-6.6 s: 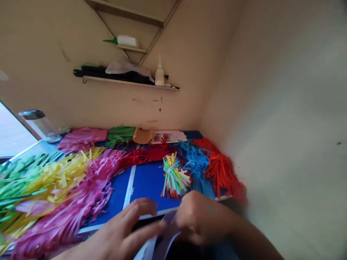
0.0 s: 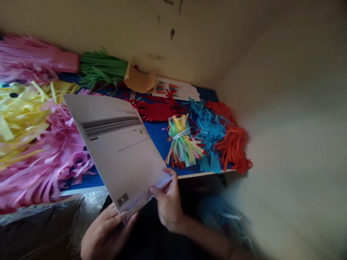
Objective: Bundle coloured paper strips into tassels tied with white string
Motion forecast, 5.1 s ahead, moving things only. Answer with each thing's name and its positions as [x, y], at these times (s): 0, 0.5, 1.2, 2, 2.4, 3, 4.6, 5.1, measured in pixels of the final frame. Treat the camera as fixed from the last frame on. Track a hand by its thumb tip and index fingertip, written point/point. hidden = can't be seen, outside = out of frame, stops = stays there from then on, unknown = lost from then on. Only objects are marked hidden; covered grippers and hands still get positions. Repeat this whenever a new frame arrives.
white printed packaging sleeve: [119, 152] [130, 141] [183, 189] [180, 204] [171, 200] [171, 206] hidden hidden
brown paper sheet: [140, 79] [140, 79] [140, 79] [140, 79] [140, 79] [140, 79] [135, 75] [162, 160]
left hand: [131, 214]/[129, 210] [135, 208]/[127, 197] [124, 206]/[130, 203] [153, 206]/[159, 190] [137, 183]/[147, 166] [142, 190]/[143, 177] unknown
right hand: [150, 187]/[164, 171] [148, 186]/[165, 166] outside [206, 163]/[204, 166] [193, 166]/[190, 166] [187, 169]/[176, 167] [145, 71]/[150, 75] [225, 151]/[212, 151]

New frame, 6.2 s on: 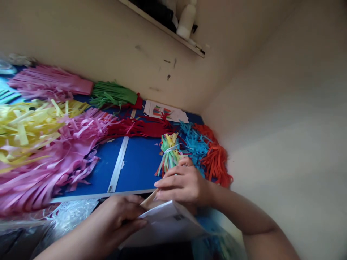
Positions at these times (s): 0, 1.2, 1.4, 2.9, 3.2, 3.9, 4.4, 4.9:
white printed packaging sleeve: [168, 224] [170, 189] [169, 189] [117, 170] [137, 158] [128, 163] [138, 156] [138, 151]
brown paper sheet: [150, 199] [179, 164] [181, 165] hidden [118, 125] stops
multicoloured tassel bundle tied with white string: [171, 152] [171, 152] [171, 152] [171, 152] [171, 152] [167, 155] [162, 167] [157, 181]
left hand: [150, 220]/[144, 236] [157, 203]/[143, 212] [159, 205]/[141, 214] unknown
right hand: [166, 195]/[158, 197] [156, 193]/[156, 193] [156, 193]/[157, 194] [188, 178]/[188, 174] [136, 192]/[139, 195] [163, 153]/[171, 138] unknown

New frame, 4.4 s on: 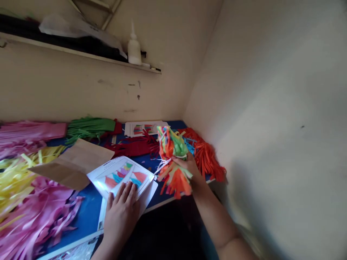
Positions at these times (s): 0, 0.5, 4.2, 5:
white printed packaging sleeve: [124, 182] [122, 178] [125, 204] [132, 202]
multicoloured tassel bundle tied with white string: [152, 183] [148, 200] [166, 183] [151, 200]

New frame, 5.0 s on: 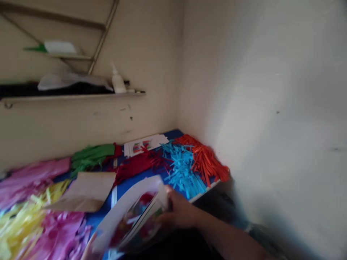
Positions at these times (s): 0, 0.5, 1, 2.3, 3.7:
white printed packaging sleeve: [133, 217] [146, 226] [148, 225] [145, 223] [144, 227]
right hand: [155, 224]/[154, 191] [156, 213]/[157, 201] [161, 210]/[163, 194] [154, 199]/[153, 192] [140, 215]/[142, 214]

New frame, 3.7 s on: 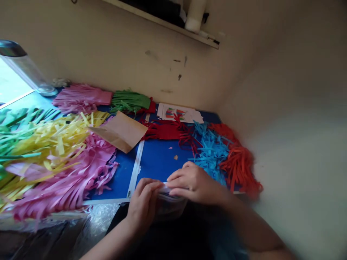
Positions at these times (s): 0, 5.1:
white printed packaging sleeve: [169, 202] [178, 210]
left hand: [152, 187]/[160, 183] [162, 215]/[175, 216]
right hand: [169, 190]/[169, 187] [185, 211]/[184, 214]

